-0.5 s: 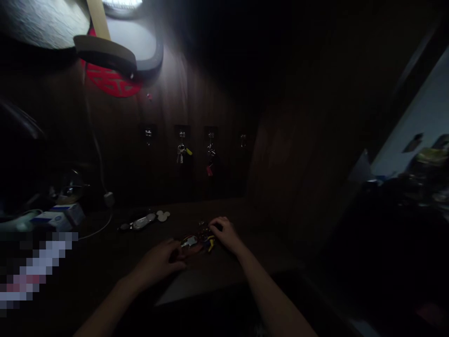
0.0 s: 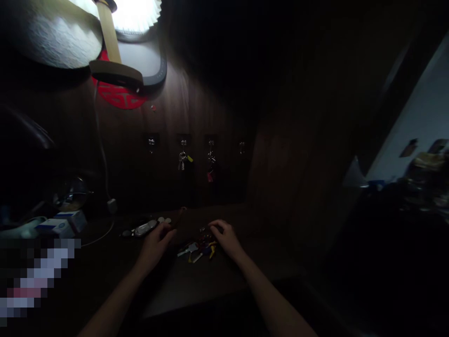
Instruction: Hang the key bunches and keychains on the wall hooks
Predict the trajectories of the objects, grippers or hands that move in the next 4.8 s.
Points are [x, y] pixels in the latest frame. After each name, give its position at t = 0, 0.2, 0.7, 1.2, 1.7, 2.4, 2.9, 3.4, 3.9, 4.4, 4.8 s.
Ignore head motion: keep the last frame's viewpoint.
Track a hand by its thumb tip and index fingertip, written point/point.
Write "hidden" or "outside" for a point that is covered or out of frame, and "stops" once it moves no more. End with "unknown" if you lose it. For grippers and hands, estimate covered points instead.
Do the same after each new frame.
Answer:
brown leather strap keychain: [178, 219] [187, 216] [204, 214] [220, 202] [241, 166] [240, 164] stops
silver fob keychain with Mickey charm: [145, 228] [145, 228] [145, 228] [145, 228] [145, 228] [145, 228] [148, 224] [154, 229] stops
left hand: [175, 229]/[174, 232] [184, 228]/[182, 231] [194, 229]/[193, 226] [156, 235]/[159, 231] [156, 236]/[159, 236] [158, 234]/[159, 234] [150, 234]/[153, 227] [153, 235]/[154, 239] [142, 234]/[142, 234] [171, 243]/[177, 238] [193, 246]/[192, 249]
right hand: [211, 226]/[206, 227] [197, 225]/[193, 222] [201, 213]/[198, 216] [217, 196]/[218, 198] [239, 158]/[242, 162] [237, 176]/[238, 178] [214, 204]/[215, 204] [207, 217]/[205, 218] [209, 217]/[207, 217] [209, 232]/[205, 230] [218, 234]/[212, 235]

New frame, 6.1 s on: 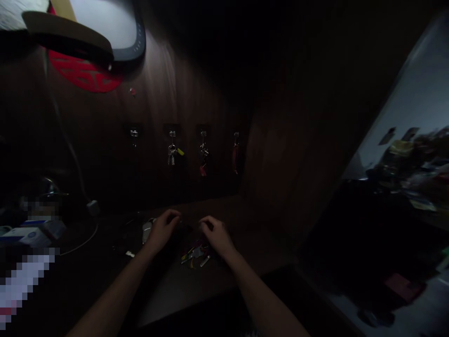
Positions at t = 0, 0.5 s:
left hand: [178, 216]/[181, 216] [189, 226]/[194, 225]
right hand: [202, 225]/[198, 228] [193, 218]/[190, 222]

